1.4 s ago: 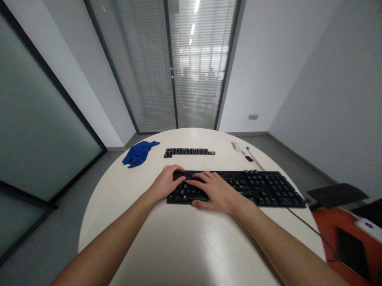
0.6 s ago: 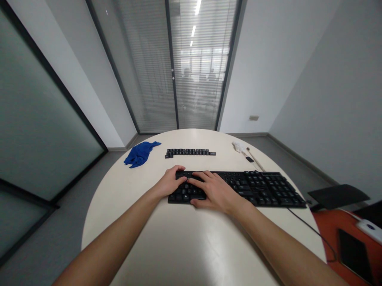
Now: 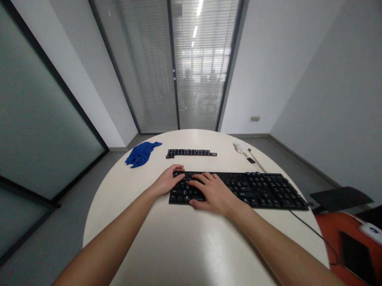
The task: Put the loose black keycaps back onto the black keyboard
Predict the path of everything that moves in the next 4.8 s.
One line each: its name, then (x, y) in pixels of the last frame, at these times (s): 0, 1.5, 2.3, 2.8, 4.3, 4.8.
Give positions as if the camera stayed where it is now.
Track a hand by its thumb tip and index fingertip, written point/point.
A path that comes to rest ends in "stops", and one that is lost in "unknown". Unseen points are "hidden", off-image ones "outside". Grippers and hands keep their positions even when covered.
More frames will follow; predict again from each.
wide black keycap: (168, 157) (169, 160) (174, 176) (174, 179) stops
left hand: (184, 174)/(184, 168) (169, 162)/(170, 159) (175, 180)/(178, 178) (176, 183)/(178, 180) (175, 182)/(176, 181) (176, 179)/(175, 178)
right hand: (191, 203)/(187, 183) (191, 202)/(189, 183) (192, 202)/(184, 187) (192, 202)/(184, 186) (181, 203)/(178, 180) (181, 203)/(177, 181)

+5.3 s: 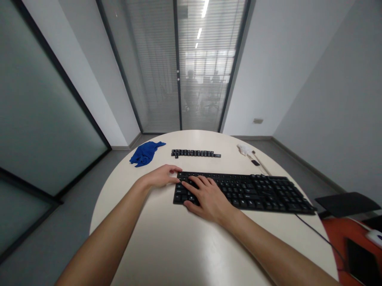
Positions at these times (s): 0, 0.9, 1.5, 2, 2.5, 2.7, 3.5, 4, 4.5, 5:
small black keycap: (177, 157) (177, 157) (174, 160) (176, 163) (199, 174) (199, 177) (188, 177) stops
left hand: (180, 181)/(183, 171) (175, 164)/(180, 155) (173, 163)/(177, 159) (176, 164)/(178, 161) (198, 176)/(200, 172) (198, 178)/(200, 176) (187, 180)/(191, 178) (189, 183)/(191, 183) (189, 183)/(191, 182) (188, 178)/(190, 181)
right hand: (186, 202)/(182, 182) (186, 203)/(183, 180) (186, 202)/(183, 180) (187, 203)/(184, 180) (200, 182)/(200, 176) (200, 183)/(200, 178) (203, 180)/(201, 178) (203, 180)/(200, 179) (203, 181)/(200, 181) (193, 197)/(187, 184)

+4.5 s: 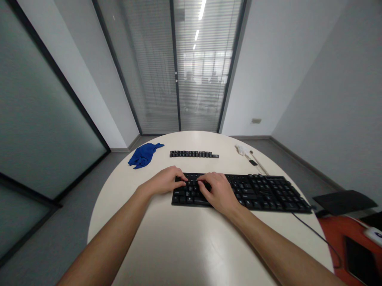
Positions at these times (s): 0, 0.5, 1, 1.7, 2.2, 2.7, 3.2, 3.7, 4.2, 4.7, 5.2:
small black keycap: (171, 155) (171, 155) (171, 155) (171, 155) (171, 155) (171, 155) (169, 162) (176, 174) stops
left hand: (186, 184)/(189, 183) (186, 179)/(188, 182) (185, 180)/(189, 173) (185, 182)/(189, 174) (172, 166)/(173, 157) (170, 159)/(173, 152) (170, 164)/(171, 161) (178, 179)/(179, 176) stops
right hand: (200, 182)/(197, 182) (190, 198)/(185, 185) (189, 204)/(185, 185) stops

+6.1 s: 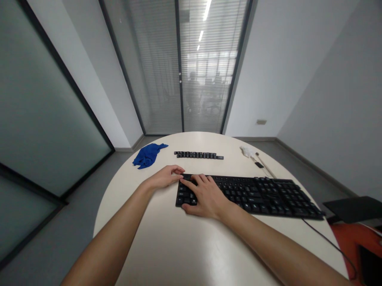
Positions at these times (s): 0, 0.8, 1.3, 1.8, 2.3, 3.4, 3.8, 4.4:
small black keycap: (178, 156) (178, 156) (178, 156) (178, 156) (176, 163) (187, 178) stops
left hand: (183, 177)/(185, 172) (183, 178)/(185, 172) (178, 165)/(179, 156) (178, 159)/(179, 154) (179, 164)/(178, 165) (187, 180)/(188, 180) stops
right hand: (184, 207)/(182, 180) (182, 206)/(181, 182) (182, 206)/(183, 180) (198, 188)/(196, 181) (197, 189)/(195, 182) (196, 189)/(195, 181) (193, 195)/(190, 180) (188, 205)/(187, 180)

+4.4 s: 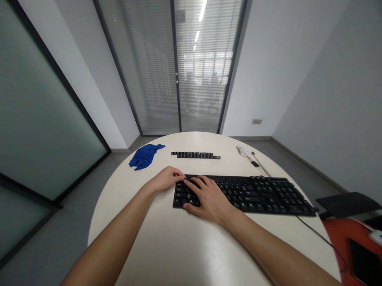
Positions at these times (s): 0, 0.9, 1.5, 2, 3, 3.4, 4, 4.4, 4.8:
small black keycap: (178, 156) (178, 156) (178, 156) (177, 156) (182, 170) (188, 177) stops
left hand: (186, 178)/(186, 180) (183, 180)/(184, 175) (176, 165)/(178, 157) (177, 159)/(178, 153) (181, 172)/(182, 170) (188, 178)/(190, 176) (190, 179)/(190, 180) (190, 180)/(191, 179) (189, 177)/(190, 177)

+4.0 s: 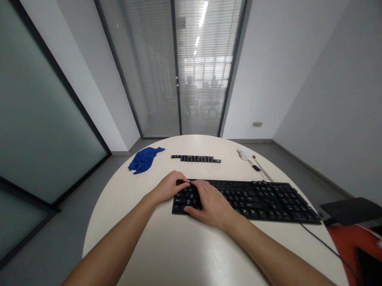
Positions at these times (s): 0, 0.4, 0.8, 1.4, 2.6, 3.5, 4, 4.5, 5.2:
small black keycap: (182, 160) (182, 160) (182, 160) (182, 160) (182, 160) (181, 160) (181, 171) (195, 181) (196, 184)
left hand: (190, 183)/(189, 185) (190, 185)/(191, 184) (189, 181)/(189, 182) (188, 183)/(191, 180) (177, 169)/(178, 163) (181, 163)/(182, 160) (184, 171)/(185, 168) (193, 182)/(194, 180) (194, 185)/(195, 184)

